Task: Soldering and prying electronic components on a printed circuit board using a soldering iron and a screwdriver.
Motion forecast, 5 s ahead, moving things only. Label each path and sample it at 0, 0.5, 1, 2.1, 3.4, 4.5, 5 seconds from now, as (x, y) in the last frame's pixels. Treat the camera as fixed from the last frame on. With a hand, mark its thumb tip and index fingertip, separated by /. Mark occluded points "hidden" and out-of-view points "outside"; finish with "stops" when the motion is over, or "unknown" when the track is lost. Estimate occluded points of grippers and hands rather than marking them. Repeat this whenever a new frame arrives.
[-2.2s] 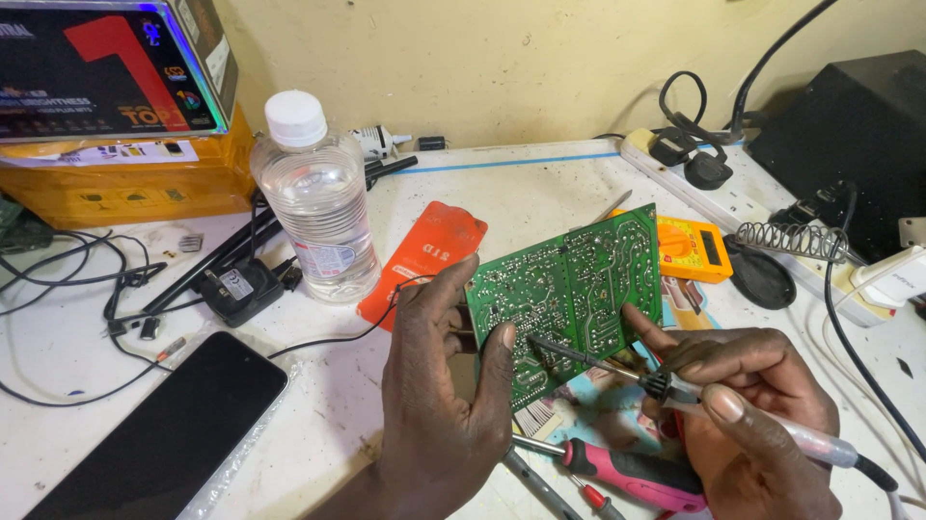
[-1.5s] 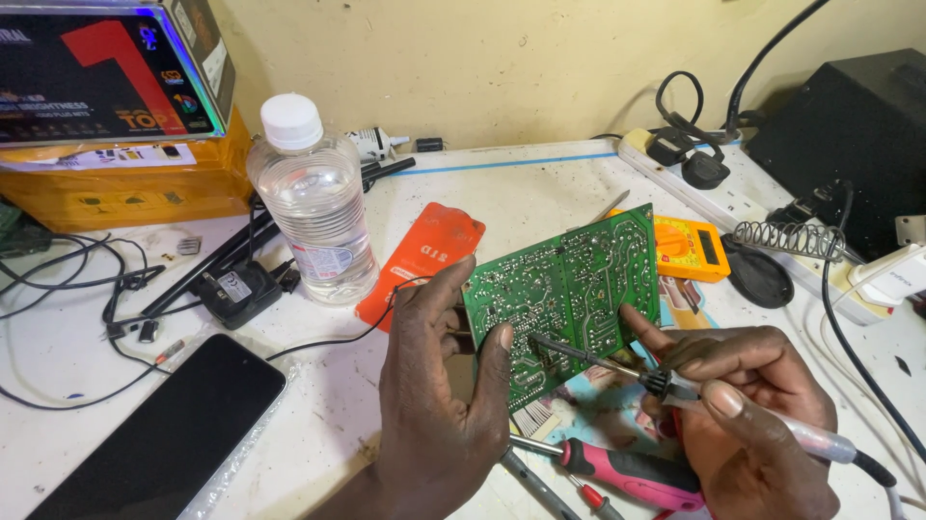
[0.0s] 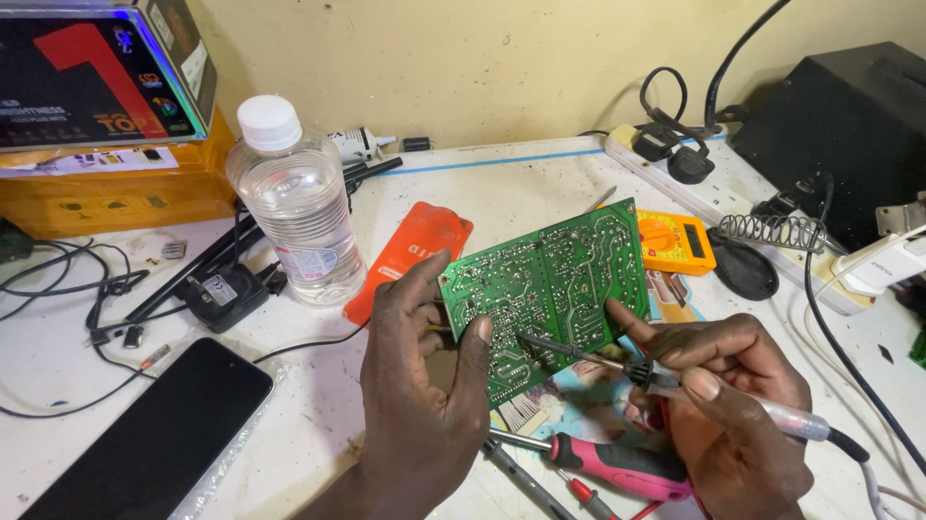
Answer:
green printed circuit board: (547, 299) (546, 298) (561, 294) (567, 283) stops
soldering iron with clear handle: (677, 383) (671, 384) (693, 349) (703, 326) (686, 340) (685, 343) (680, 344)
small yellow solder wire spool: hidden hidden (435, 314) (449, 351) (467, 368) stops
left hand: (484, 328)/(435, 260) (483, 326)/(436, 259) (438, 335)/(459, 243) (502, 345)/(484, 313) (508, 327)/(518, 318) stops
right hand: (697, 384)/(681, 369) (694, 388)/(672, 366) (723, 339)/(695, 337) (729, 320)/(707, 306) (697, 339)/(696, 335) (695, 339)/(695, 339) (688, 347)/(690, 339)

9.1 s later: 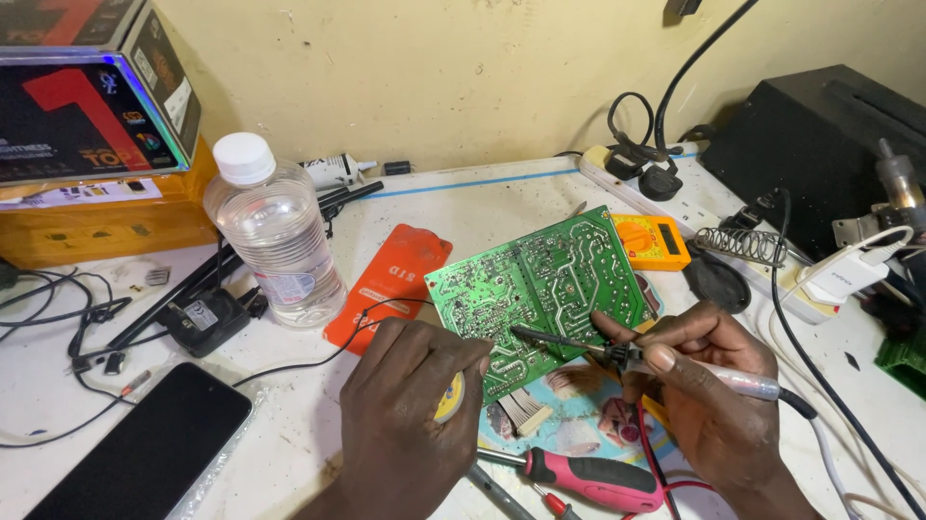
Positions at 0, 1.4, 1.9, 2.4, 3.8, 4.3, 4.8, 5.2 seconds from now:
soldering iron with clear handle: (648, 360) (649, 354) (649, 357) (648, 357) (846, 292) (667, 353) (645, 362) (643, 360)
left hand: (477, 347)/(486, 350) (483, 344)/(491, 324) stops
right hand: (656, 356)/(658, 356) (667, 351)/(653, 344) (665, 351)/(652, 344) (663, 360)/(654, 345) (860, 291)/(859, 297) (669, 361)/(676, 352) (644, 365)/(647, 355) (640, 369)/(647, 353)

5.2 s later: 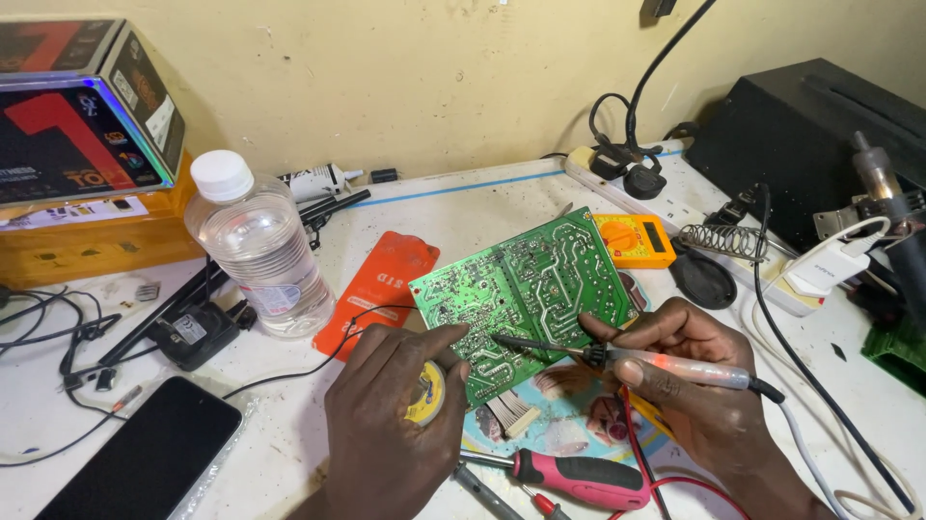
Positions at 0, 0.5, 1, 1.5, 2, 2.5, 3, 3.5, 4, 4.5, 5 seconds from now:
soldering iron with clear handle: (624, 358) (623, 360) (624, 360) (621, 359) (622, 355) (620, 356) (692, 335) (829, 281) (631, 361) stops
right hand: (620, 366)/(628, 351) (626, 374)/(632, 352) (626, 370)/(632, 350) (623, 373)/(629, 349) (625, 371)/(632, 348) (620, 375)/(631, 351) (703, 355)/(692, 326) (832, 273)/(845, 276) (636, 366)/(636, 354) stops

